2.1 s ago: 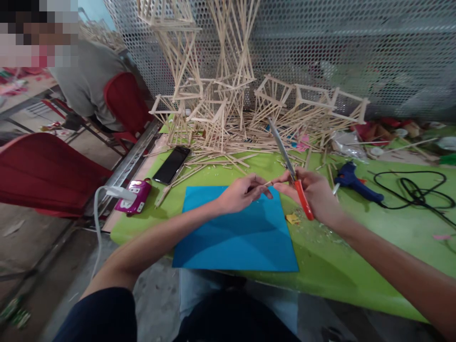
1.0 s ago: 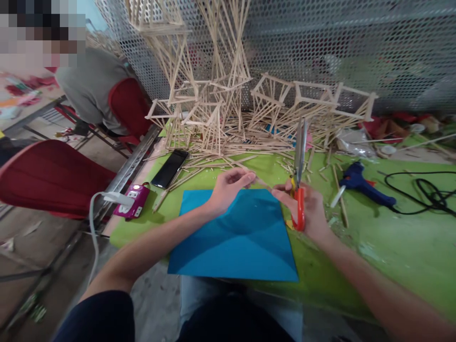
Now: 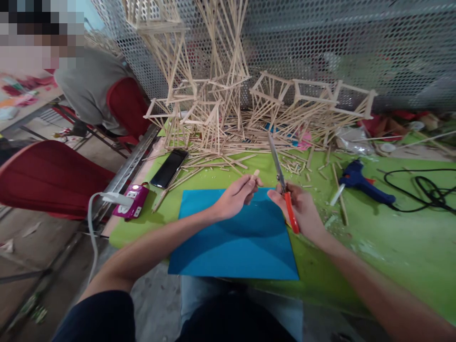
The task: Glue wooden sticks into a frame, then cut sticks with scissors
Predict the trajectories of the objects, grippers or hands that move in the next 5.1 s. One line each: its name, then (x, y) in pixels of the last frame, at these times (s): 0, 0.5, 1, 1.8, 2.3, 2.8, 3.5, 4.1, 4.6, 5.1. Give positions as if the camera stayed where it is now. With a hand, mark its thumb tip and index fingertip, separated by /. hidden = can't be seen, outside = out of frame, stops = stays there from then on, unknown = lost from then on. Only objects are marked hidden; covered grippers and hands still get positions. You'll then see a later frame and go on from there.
orange-handled scissors: (284, 189) (294, 190) (298, 203) (293, 208) (293, 209) (294, 207) (312, 187) (284, 193) (282, 193) (312, 173)
short wooden sticks: (253, 181) (255, 181) (257, 182) (257, 188) (256, 189) (256, 191) (256, 187) (259, 190) (261, 193) (267, 179)
left hand: (258, 178)/(260, 187) (257, 179)/(265, 187) (263, 183)/(269, 188) (267, 188)/(270, 196) (268, 189)/(268, 197) (268, 188)/(268, 198) (265, 188)/(264, 200) (260, 193)/(263, 202) (261, 197)/(266, 200) (256, 183)/(255, 180)
right hand: (264, 194)/(279, 199) (276, 202)/(284, 197) (287, 217)/(299, 210) (276, 215)/(296, 226) (273, 214)/(297, 224) (279, 212)/(298, 223) (287, 200)/(299, 211) (263, 193)/(279, 192) (265, 195)/(279, 196) (285, 180)/(299, 181)

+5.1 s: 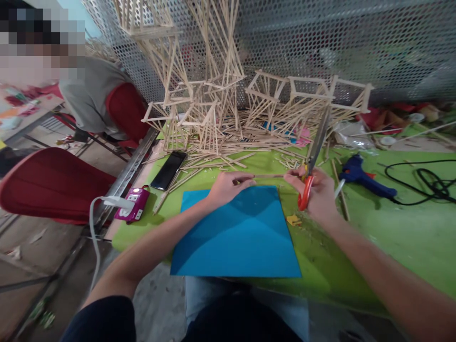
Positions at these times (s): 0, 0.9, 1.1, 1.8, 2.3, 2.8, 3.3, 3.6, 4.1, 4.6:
orange-handled scissors: (311, 169) (312, 167) (310, 166) (294, 168) (291, 168) (297, 167) (345, 152) (338, 156) (296, 174) (298, 172)
short wooden sticks: (266, 177) (292, 170) (290, 170) (275, 176) (271, 177) stops
thin wooden stick: hidden hidden (242, 153) (257, 171) (258, 175) (264, 175) (265, 175) (266, 168) (262, 176) (266, 185)
left hand: (255, 181)/(254, 179) (237, 160)/(234, 159) (241, 160)/(240, 158) (257, 175)/(255, 175) (256, 175)/(260, 175) (269, 178)/(269, 177) (267, 180)/(266, 178) (265, 175)/(265, 175) (264, 180)/(265, 183) (266, 190)/(263, 187)
right hand: (284, 177)/(298, 177) (287, 173)/(300, 175) (287, 173)/(299, 174) (283, 174)/(293, 175) (287, 177)/(293, 175) (284, 173)/(294, 173) (313, 157)/(325, 162) (307, 161)/(318, 165) (279, 181)/(291, 179) (277, 180)/(287, 179)

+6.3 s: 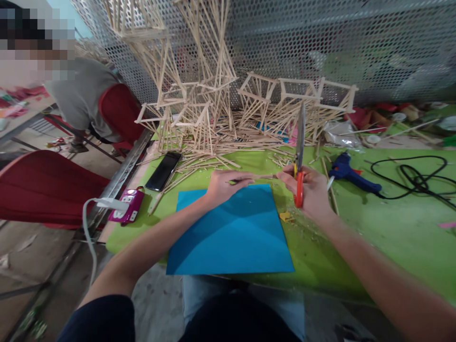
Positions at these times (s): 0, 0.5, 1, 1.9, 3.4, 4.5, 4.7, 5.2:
orange-handled scissors: (299, 164) (295, 167) (297, 174) (300, 187) (293, 205) (290, 200) (291, 202) (291, 204)
thin wooden stick: (259, 178) (258, 178) (259, 180) (249, 174) (254, 189) stops
left hand: (254, 182)/(253, 177) (254, 183)/(254, 178) (260, 182)/(259, 188) (252, 172)/(256, 182) (262, 181)/(262, 194) (261, 178)/(259, 192) stops

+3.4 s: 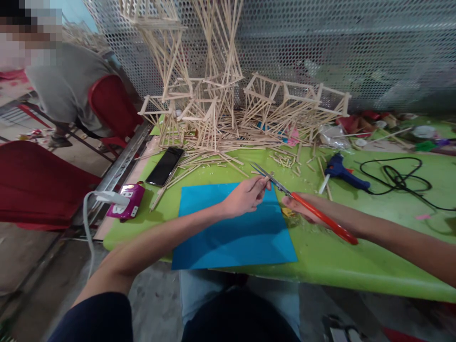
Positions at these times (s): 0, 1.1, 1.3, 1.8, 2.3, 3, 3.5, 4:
orange-handled scissors: (298, 199) (295, 194) (295, 197) (295, 198) (294, 195) (293, 190) (289, 172) (280, 166)
thin wooden stick: (261, 183) (259, 179) (260, 181) (259, 181) (260, 181) (257, 178) (262, 178) (258, 173)
left hand: (270, 176)/(269, 189) (270, 173)/(266, 186) (270, 174)/(265, 189) (268, 174)/(266, 187) (268, 174)/(267, 186) (264, 172)/(263, 184) (264, 181)/(265, 189) (261, 175)/(259, 176)
right hand: (278, 204)/(299, 213) (277, 203)/(296, 210) (278, 205)/(299, 213) (276, 202)/(298, 213) (277, 197)/(298, 208) (274, 195)/(298, 206) (269, 179)/(278, 176) (264, 171)/(278, 172)

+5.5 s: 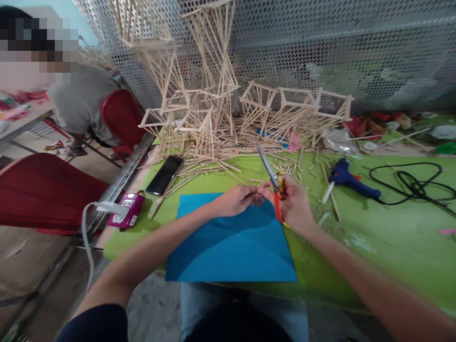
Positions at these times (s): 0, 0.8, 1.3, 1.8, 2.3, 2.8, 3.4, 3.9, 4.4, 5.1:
orange-handled scissors: (274, 185) (288, 194) (286, 201) (284, 202) (289, 204) (290, 204) (291, 205) (288, 204) (288, 202) (282, 173)
thin wooden stick: (259, 190) (251, 180) (251, 185) (250, 186) (251, 187) (252, 189) (252, 191) (251, 191) (246, 183) (255, 184)
left hand: (262, 196)/(261, 204) (256, 177)/(259, 190) (258, 180)/(261, 193) (258, 181)/(262, 195) (260, 181)/(260, 195) (262, 184)/(261, 199) (263, 185)/(260, 199) (262, 184)/(258, 199) (257, 178)/(253, 190) (255, 189)/(259, 194)
right hand: (257, 190)/(270, 187) (274, 209)/(288, 206) (271, 212)/(288, 215) (269, 211)/(288, 216) (271, 209)/(294, 218) (275, 209)/(296, 217) (273, 212)/(295, 221) (272, 212)/(293, 220) (270, 209)/(296, 219) (260, 184)/(272, 181)

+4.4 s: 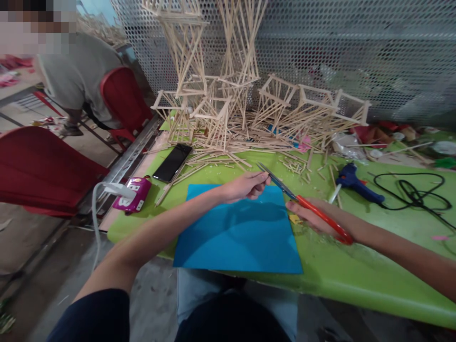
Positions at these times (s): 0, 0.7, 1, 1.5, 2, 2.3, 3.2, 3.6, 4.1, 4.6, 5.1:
orange-handled scissors: (299, 199) (298, 170) (291, 184) (316, 168) (316, 165) (315, 165) (299, 167) (288, 171) (280, 173) (284, 168) (304, 159)
thin wooden stick: (260, 177) (268, 179) (268, 187) (273, 176) (273, 174) (273, 175) (271, 170) (267, 176) stops
long wooden stick: hidden hidden hidden hidden hidden hidden hidden hidden hidden (244, 165) (251, 153)
left hand: (273, 172)/(266, 185) (266, 184)/(269, 189) (269, 192)/(267, 194) (262, 177)/(264, 172) (265, 177)/(267, 171) (266, 178)/(268, 170) (258, 165)/(260, 164) (256, 173)/(258, 172) (243, 161)/(242, 157) (243, 162)/(244, 161) (252, 149)/(253, 148)
right hand: (281, 204)/(305, 216) (275, 179)/(286, 177) (270, 190)/(283, 186) (287, 177)/(300, 178) (289, 175)/(300, 176) (286, 177)/(298, 176) (281, 176)/(290, 174) (284, 179)/(290, 178) (280, 181)/(285, 179) (286, 178)/(287, 174) (297, 171)/(304, 167)

